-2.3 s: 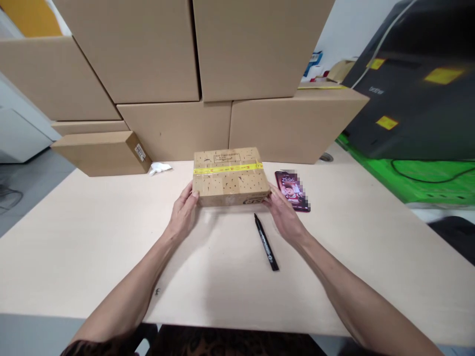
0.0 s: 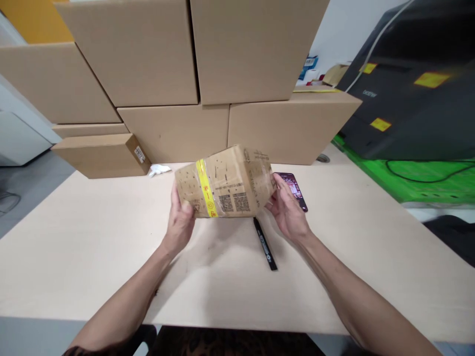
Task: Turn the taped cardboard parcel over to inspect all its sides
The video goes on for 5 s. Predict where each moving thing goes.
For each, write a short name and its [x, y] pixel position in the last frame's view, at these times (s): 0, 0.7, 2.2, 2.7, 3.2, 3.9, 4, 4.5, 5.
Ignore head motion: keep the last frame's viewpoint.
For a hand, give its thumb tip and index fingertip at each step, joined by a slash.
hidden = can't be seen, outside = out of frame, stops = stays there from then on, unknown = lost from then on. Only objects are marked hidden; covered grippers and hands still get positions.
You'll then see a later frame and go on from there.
cardboard parcel with yellow tape: [226, 183] [238, 202] [236, 201] [231, 194] [223, 184] [235, 194] [234, 192] [242, 178] [240, 175]
left hand: [187, 201]/[182, 172] [183, 206]/[198, 177] [196, 190]/[208, 187] [194, 192]/[199, 175] [212, 218]/[191, 177] [213, 211]/[207, 190] [203, 199]/[205, 192] [209, 207]/[206, 181] unknown
right hand: [277, 187]/[270, 175] [280, 195]/[256, 186] [277, 194]/[258, 190] [268, 196]/[254, 181] [267, 199]/[255, 183] [280, 215]/[273, 182] [273, 210]/[264, 188] [280, 196]/[266, 179] [286, 194]/[264, 188]

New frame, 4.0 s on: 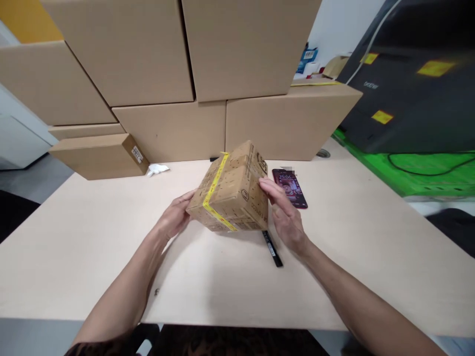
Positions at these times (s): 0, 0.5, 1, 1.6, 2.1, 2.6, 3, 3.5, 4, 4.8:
cardboard parcel with yellow tape: [232, 190] [239, 176] [238, 173] [234, 174] [235, 195] [211, 187] [203, 184] [237, 198] [241, 202] [235, 186]
black marker pen: [271, 244] [271, 244] [271, 244] [271, 244] [271, 244] [258, 240] [259, 198] hidden hidden hidden
left hand: [201, 198]/[203, 191] [207, 206]/[204, 180] unknown
right hand: [271, 208]/[261, 186] [278, 193]/[264, 177] [284, 191]/[262, 186] [290, 181]/[262, 179] [275, 192]/[271, 169] [261, 238]/[258, 233] [265, 203]/[254, 204] [265, 208]/[255, 175] [266, 205]/[262, 174] [289, 177]/[258, 180]

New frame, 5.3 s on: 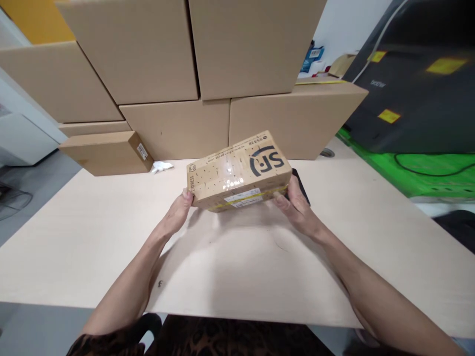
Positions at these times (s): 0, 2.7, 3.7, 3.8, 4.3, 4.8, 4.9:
cardboard parcel with yellow tape: [240, 173] [253, 179] [253, 174] [253, 173] [231, 170] [232, 173] [235, 173]
left hand: [188, 188]/[210, 191] [200, 192]/[220, 192] [202, 191]/[220, 201] [208, 198]/[217, 191] [209, 218]/[181, 169] [219, 205]/[206, 174] [220, 206]/[208, 175]

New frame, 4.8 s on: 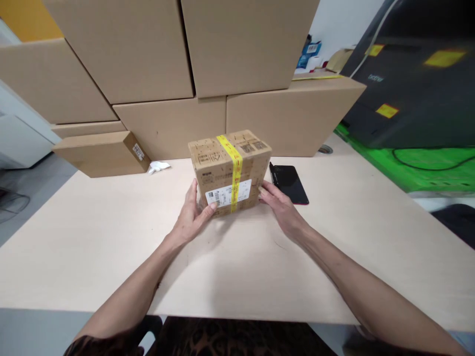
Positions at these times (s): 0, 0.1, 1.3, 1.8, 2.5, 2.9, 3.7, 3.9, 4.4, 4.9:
cardboard parcel with yellow tape: [230, 172] [233, 172] [245, 194] [242, 198] [243, 190] [257, 177] [242, 181] [244, 182] [238, 173] [240, 169]
left hand: [217, 205]/[204, 173] [218, 206]/[206, 175] [205, 209]/[189, 172] [213, 248]/[209, 184] [170, 188]/[206, 175] [213, 220]/[221, 188] [217, 215]/[200, 176] [184, 208]/[180, 169] [212, 209]/[203, 171] [217, 214]/[198, 172]
right hand: [259, 189]/[252, 180] [259, 190]/[250, 180] [290, 180]/[275, 166] unknown

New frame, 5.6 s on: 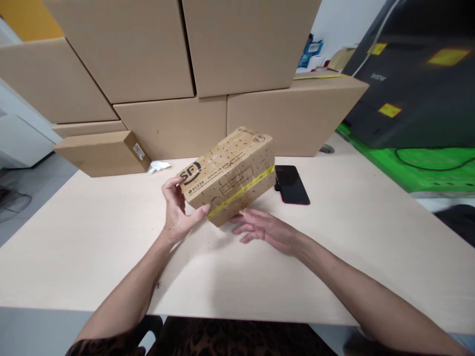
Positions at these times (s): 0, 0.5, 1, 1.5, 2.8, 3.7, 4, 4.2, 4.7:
cardboard parcel with yellow tape: [230, 175] [233, 183] [239, 187] [244, 175] [246, 172] [227, 168] [220, 171] [222, 171] [235, 192]
right hand: [242, 210]/[234, 215] [289, 178]/[283, 170] [289, 174]/[269, 173] [316, 170]/[296, 161] [326, 168]/[301, 157] [257, 186]/[248, 202] [261, 187]/[258, 191] [253, 192]/[255, 174] [282, 208]/[290, 170]

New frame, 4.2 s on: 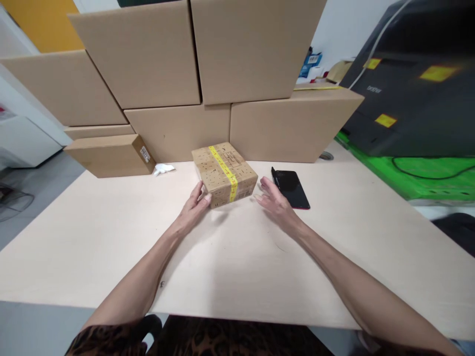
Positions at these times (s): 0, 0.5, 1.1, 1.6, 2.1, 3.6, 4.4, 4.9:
cardboard parcel with yellow tape: [224, 174] [237, 194] [239, 192] [234, 198] [233, 202] [242, 216] [244, 203] [245, 182]
left hand: [210, 195]/[200, 178] [212, 215]/[197, 172] [216, 218]/[191, 169] [224, 219]/[214, 184] [225, 216]/[220, 187] [207, 225]/[201, 176] [199, 208]/[206, 179] [199, 224]/[224, 199]
right hand: [255, 195]/[256, 178] [283, 210]/[290, 174] [270, 211]/[273, 176] [257, 215]/[257, 193] [243, 212]/[231, 194] [266, 182]/[260, 180] [291, 186]/[262, 181] unknown

